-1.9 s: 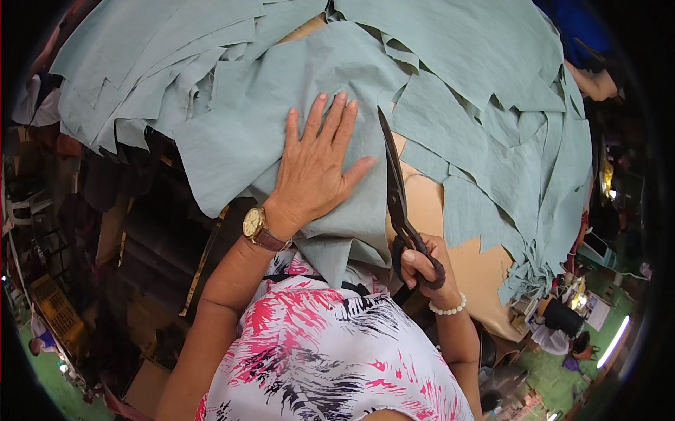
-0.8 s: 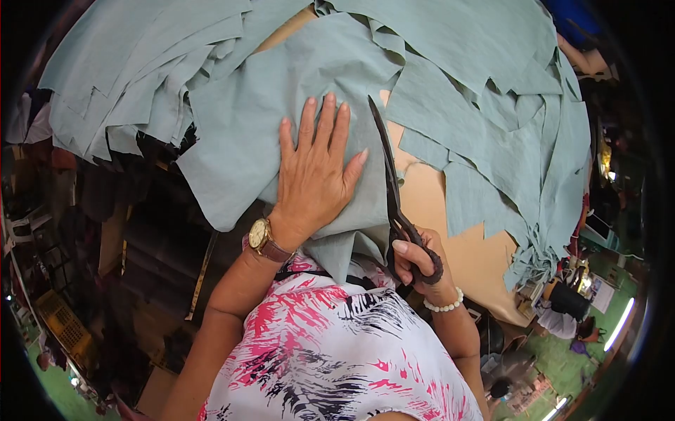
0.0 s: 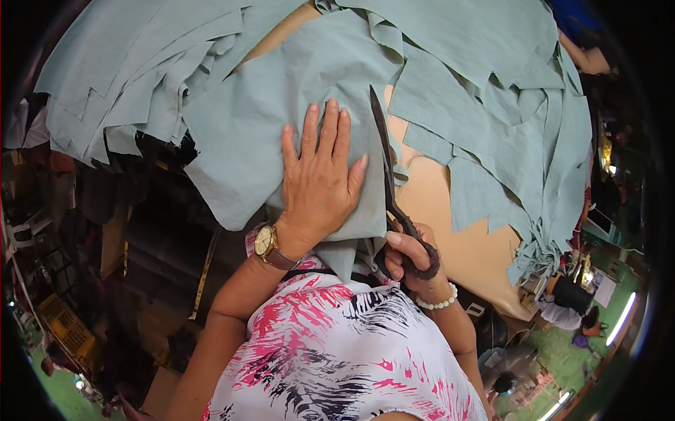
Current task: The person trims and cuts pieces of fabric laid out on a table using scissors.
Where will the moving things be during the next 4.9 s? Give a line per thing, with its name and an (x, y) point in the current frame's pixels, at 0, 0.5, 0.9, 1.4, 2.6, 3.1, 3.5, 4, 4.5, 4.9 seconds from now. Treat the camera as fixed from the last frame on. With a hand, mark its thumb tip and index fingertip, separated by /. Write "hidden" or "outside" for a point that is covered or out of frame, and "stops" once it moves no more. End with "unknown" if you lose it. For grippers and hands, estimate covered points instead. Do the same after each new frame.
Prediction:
large black scissors: (390, 194) (387, 196) (387, 197) (391, 203) (391, 199) (391, 196) (389, 195) (387, 192) (383, 184) (371, 188)
pale green fabric piece: (301, 156) (302, 156) (314, 152) (318, 148) hidden (320, 147) (322, 148) (317, 145) (315, 145) (310, 144)
left hand: (359, 159)/(344, 113) (358, 162)/(344, 117) (352, 110)/(356, 86) (349, 128)/(347, 63) unknown
right hand: (391, 232)/(392, 244) (381, 239)/(384, 248) (383, 240)/(391, 249) (398, 246)/(402, 256) (395, 244)/(398, 254) (391, 240)/(392, 251) (388, 237)/(392, 249) (383, 234)/(388, 250) (381, 232)/(376, 238) (369, 245)/(369, 249)

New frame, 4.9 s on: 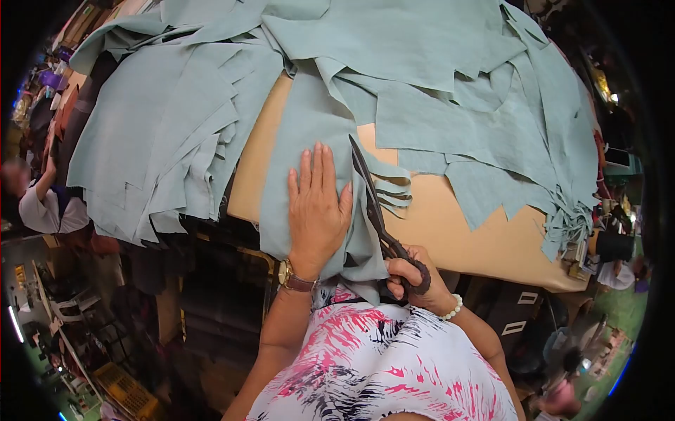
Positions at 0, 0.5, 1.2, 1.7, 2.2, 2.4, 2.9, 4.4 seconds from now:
large black scissors: (376, 217) (373, 222) (404, 208) (420, 225) (424, 218) (419, 222) (418, 212) (412, 215)
pale green fabric piece: (319, 195) (325, 187) (334, 175) (350, 190) (363, 187) (370, 190) (383, 197) (386, 203)
right hand: (385, 264)/(388, 268) (378, 266)/(387, 269) (422, 249)/(431, 258) (438, 275)/(441, 277) (439, 276)/(444, 278) (434, 280)/(440, 283) (431, 280)/(428, 274) (412, 281)/(418, 280)

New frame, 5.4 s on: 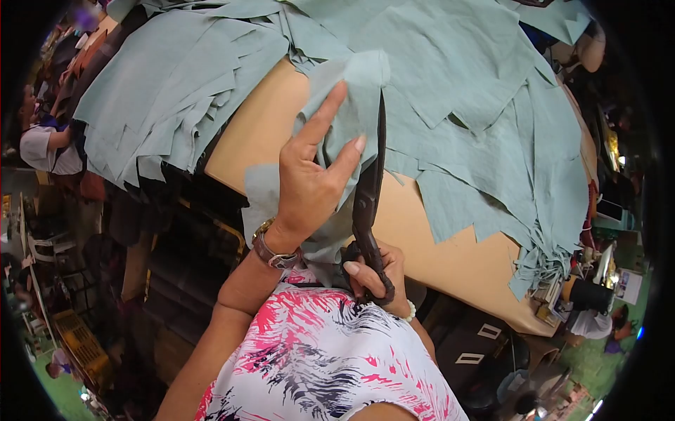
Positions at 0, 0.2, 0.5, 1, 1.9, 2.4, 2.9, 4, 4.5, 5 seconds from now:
large black scissors: (366, 204) (369, 199) (373, 188) (371, 190) (375, 196) (377, 193) (383, 183) (376, 189) (377, 199) (390, 189)
pale green fabric piece: (336, 174) (340, 173) (343, 177) (343, 177) (330, 157) (334, 157) (343, 154) (335, 159) (335, 148) (345, 155)
left hand: (359, 143)/(343, 88) (359, 146)/(344, 90) (362, 163)/(348, 106) (359, 164)/(348, 109) (344, 117)/(339, 69) (346, 132)/(326, 65) (347, 148)/(334, 72) (330, 127)/(313, 79) (338, 121)/(322, 59) (344, 141)/(328, 65)
right hand: (346, 265)/(357, 269) (351, 264)/(359, 264) (349, 252)/(357, 252) (341, 248)/(355, 254) (357, 257)/(360, 253) (378, 266)/(369, 257) (385, 258)/(371, 250) (353, 256)/(362, 252) (372, 267)/(364, 257) (387, 265)/(370, 250)

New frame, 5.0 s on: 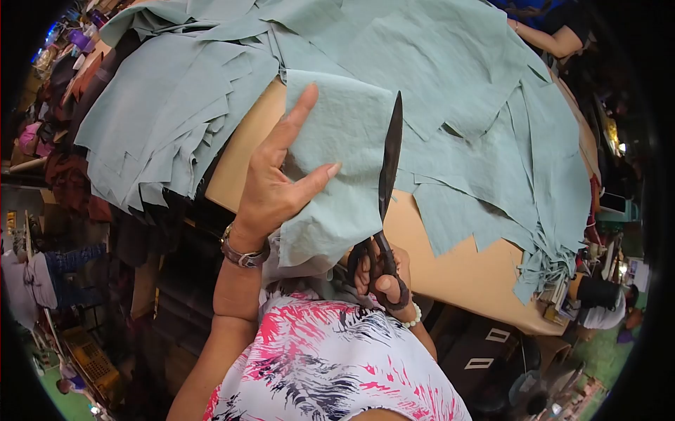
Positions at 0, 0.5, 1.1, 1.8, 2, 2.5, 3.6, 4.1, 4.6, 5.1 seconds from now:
large black scissors: (383, 208) (382, 210) (379, 215) (376, 218) (379, 211) (377, 210) (386, 198) (445, 180) (450, 191) (450, 191)
pale green fabric piece: (334, 181) (333, 184) (331, 185) (329, 188) (332, 194) (332, 196) (341, 203) (266, 204) (252, 204) (245, 202)
thin green fabric trimmings: hidden hidden hidden hidden hidden hidden hidden (330, 156) (315, 157) (477, 243)
left hand: (332, 167)/(311, 91) (330, 169)/(310, 92) (330, 166)/(309, 94) (331, 161)/(313, 95) (336, 170)/(320, 103) (335, 174)/(320, 109) (334, 193)/(330, 126) (247, 164)/(259, 120) (230, 162)/(244, 122) (229, 157)/(253, 121)
right hand: (381, 285)/(367, 268) (375, 288)/(368, 272) (352, 282)/(362, 276) (371, 288)/(361, 276) (374, 281)/(363, 269) (363, 275)/(358, 265) (359, 261)/(365, 251) (421, 221)/(437, 229) (310, 175)/(328, 131) (489, 249)/(486, 237)

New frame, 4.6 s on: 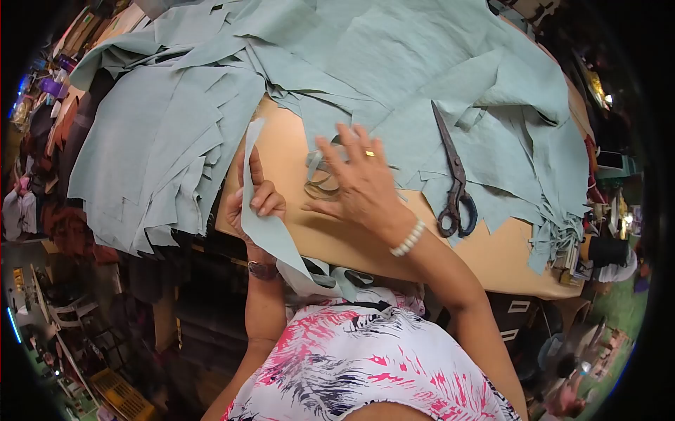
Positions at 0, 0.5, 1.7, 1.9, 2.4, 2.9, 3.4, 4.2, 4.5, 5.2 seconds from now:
large black scissors: (457, 174) (457, 174) (457, 174) (457, 174) (456, 181) (457, 187) (463, 260) (449, 257) stops
pale green fabric piece: (267, 232) (259, 230) (350, 200) (361, 205) (359, 215) (371, 232) (390, 229) (375, 243) stops
thin green fabric trimmings: (322, 174) (489, 229) hidden hidden hidden hidden hidden hidden hidden hidden
left hand: (236, 194)/(241, 150) (234, 188)/(250, 146) (348, 167)/(355, 143) (366, 173)/(373, 152) (362, 180)/(369, 152) (383, 190)/(394, 159) (408, 192)/(419, 170) (401, 211)/(415, 189) stops
right hand: (319, 193)/(330, 146) (501, 233)/(497, 222) (503, 244)/(527, 232) (549, 260)/(565, 261) (453, 225)/(461, 214) (460, 240)/(467, 223) (462, 323)/(472, 304) (456, 321)/(464, 299) (454, 319)/(463, 296) (450, 319)/(464, 302)

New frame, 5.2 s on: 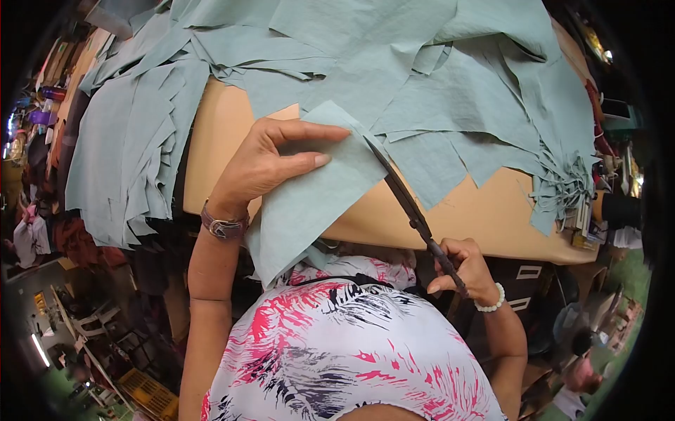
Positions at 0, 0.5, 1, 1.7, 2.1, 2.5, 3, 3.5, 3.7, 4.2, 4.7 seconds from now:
large black scissors: (417, 218) (413, 219) (401, 212) (401, 211) (398, 212) (431, 170) (431, 125) stops
pale green fabric piece: (306, 200) (305, 206) (312, 221) (318, 217) (320, 227) (284, 220) (232, 217) (248, 219) (298, 203) (410, 176) (281, 44)
small green fabric sliver: hidden hidden hidden hidden hidden hidden (321, 120) (522, 128) (583, 172) hidden hidden
left hand: (325, 162)/(342, 136) (328, 171)/(346, 146) (334, 186)/(354, 162) (340, 188)/(357, 164) (345, 199)/(363, 175) (294, 176)/(307, 177) (236, 161)/(250, 163) (255, 162)/(269, 150) (311, 154)/(313, 112) (374, 222)/(395, 159) unknown
right hand: (425, 290)/(446, 270) (423, 297)/(441, 271) (410, 288)/(432, 268) (411, 285)/(431, 265) (404, 277)/(425, 262) (433, 222)/(453, 217) (331, 130)/(340, 115) (521, 133)/(523, 130) (574, 168)/(579, 173) (554, 118)/(546, 105) unknown

